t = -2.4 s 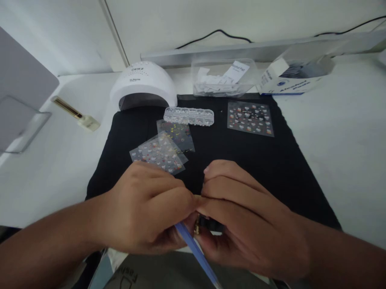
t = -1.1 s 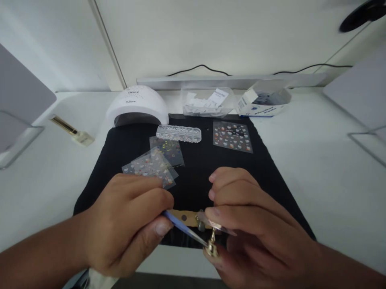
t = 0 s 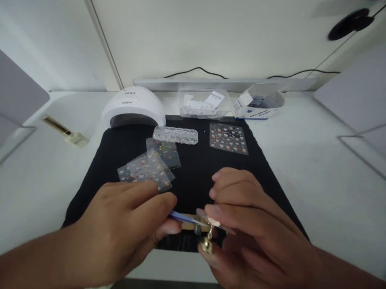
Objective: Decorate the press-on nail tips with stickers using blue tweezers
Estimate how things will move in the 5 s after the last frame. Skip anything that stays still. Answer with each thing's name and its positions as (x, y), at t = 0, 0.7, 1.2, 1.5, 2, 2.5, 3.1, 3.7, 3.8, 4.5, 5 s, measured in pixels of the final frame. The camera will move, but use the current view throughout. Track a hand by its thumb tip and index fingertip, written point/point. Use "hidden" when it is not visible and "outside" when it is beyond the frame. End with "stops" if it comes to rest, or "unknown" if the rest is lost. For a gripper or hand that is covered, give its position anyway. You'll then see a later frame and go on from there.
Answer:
blue tweezers: (175, 215) (176, 212) (175, 212) (175, 211) (172, 208) (169, 204) stops
press-on nail tip on gold holder: (209, 235) (207, 235) (207, 235) (206, 232) (202, 224) (199, 217) (198, 213) stops
left hand: (176, 221)/(168, 218) (177, 218)/(172, 212) (182, 228)/(178, 208) (176, 216)/(171, 212) (173, 214)/(172, 206) (171, 212)/(168, 198) (169, 207)/(166, 191) stops

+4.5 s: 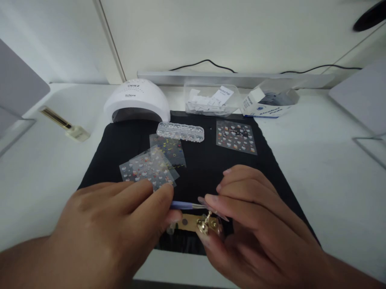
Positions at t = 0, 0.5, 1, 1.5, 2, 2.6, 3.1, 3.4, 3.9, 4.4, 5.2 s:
blue tweezers: (175, 205) (174, 205) (174, 204) (177, 204) (178, 206) (176, 210) (179, 216) stops
press-on nail tip on gold holder: (207, 218) (206, 218) (204, 217) (205, 215) (213, 218) (210, 234) (211, 238) (211, 237) (211, 238) stops
left hand: (174, 214)/(171, 194) (175, 214)/(171, 195) (175, 216)/(171, 196) (174, 210)/(169, 201) (176, 210)/(174, 216) (183, 216)/(174, 236) (190, 223)/(160, 239) (192, 224)/(162, 242) (188, 222)/(161, 239) (188, 223)/(161, 240) (184, 226)/(163, 235)
right hand: (207, 213)/(202, 206) (205, 213)/(202, 202) (203, 211)/(196, 208) (207, 210)/(203, 200) (211, 212)/(213, 206) (206, 229)/(208, 219) (204, 231)/(207, 217) (204, 230)/(207, 219) (204, 230)/(208, 219) (204, 231)/(206, 220) (204, 239)/(208, 224)

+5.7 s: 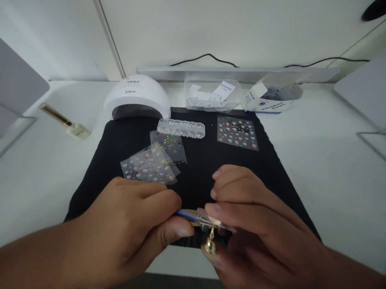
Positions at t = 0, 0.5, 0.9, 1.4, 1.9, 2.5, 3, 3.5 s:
right hand: (206, 229)/(208, 216) (205, 224)/(208, 223) (205, 229)/(209, 224) (206, 235)/(211, 225) (203, 225)/(206, 219) stops

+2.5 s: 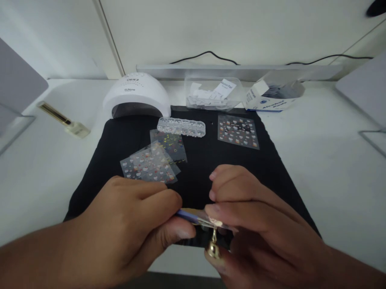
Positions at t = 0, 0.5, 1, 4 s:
blue tweezers: (180, 212) (180, 212) (181, 211) (167, 209)
press-on nail tip on gold holder: (215, 238) (214, 237) (214, 238) (200, 234)
left hand: (186, 226)/(171, 228) (187, 223)/(167, 228) (186, 222)/(167, 228) (192, 218)/(183, 229)
right hand: (203, 224)/(206, 222) (203, 227)/(208, 220) (202, 228)/(206, 219) (201, 218)/(195, 226)

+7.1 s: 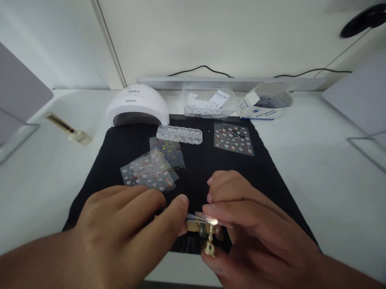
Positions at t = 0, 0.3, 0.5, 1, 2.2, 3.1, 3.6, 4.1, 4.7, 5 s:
blue tweezers: (188, 216) (187, 216) (187, 217) (186, 216) (184, 209) (185, 210) (188, 212) (187, 211) (185, 211) (185, 215)
press-on nail tip on gold holder: (210, 235) (210, 235) (210, 236) (210, 238) (208, 218) (205, 206) (206, 209) (206, 209) (208, 210) (211, 215)
left hand: (181, 218)/(187, 201) (180, 220)/(186, 202) (176, 220)/(186, 203) (173, 218)/(185, 210) (169, 216)/(183, 206) (166, 212)/(183, 202) (169, 217)/(186, 205) (168, 218)/(186, 203) (168, 214)/(185, 208) (184, 218)/(185, 203)
right hand: (204, 230)/(204, 218) (203, 234)/(202, 216) (202, 234)/(198, 215) (201, 235)/(202, 220) (209, 228)/(192, 201) (203, 205)/(202, 205) (206, 204)/(205, 209) (217, 205)/(203, 204) (216, 207)/(204, 207) (218, 212)/(208, 199)

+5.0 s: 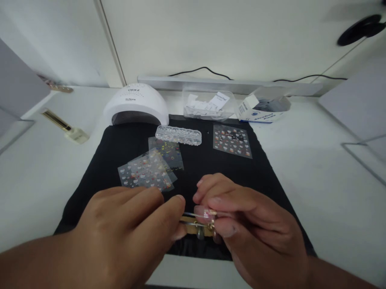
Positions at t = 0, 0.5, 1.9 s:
blue tweezers: (184, 218) (185, 214) (177, 190)
press-on nail tip on gold holder: (212, 219) (208, 213) (204, 232)
left hand: (183, 222)/(184, 206) (169, 216)/(184, 204) (168, 191)/(177, 194)
right hand: (218, 216)/(210, 203) (213, 214)/(204, 204) (218, 233)/(204, 225)

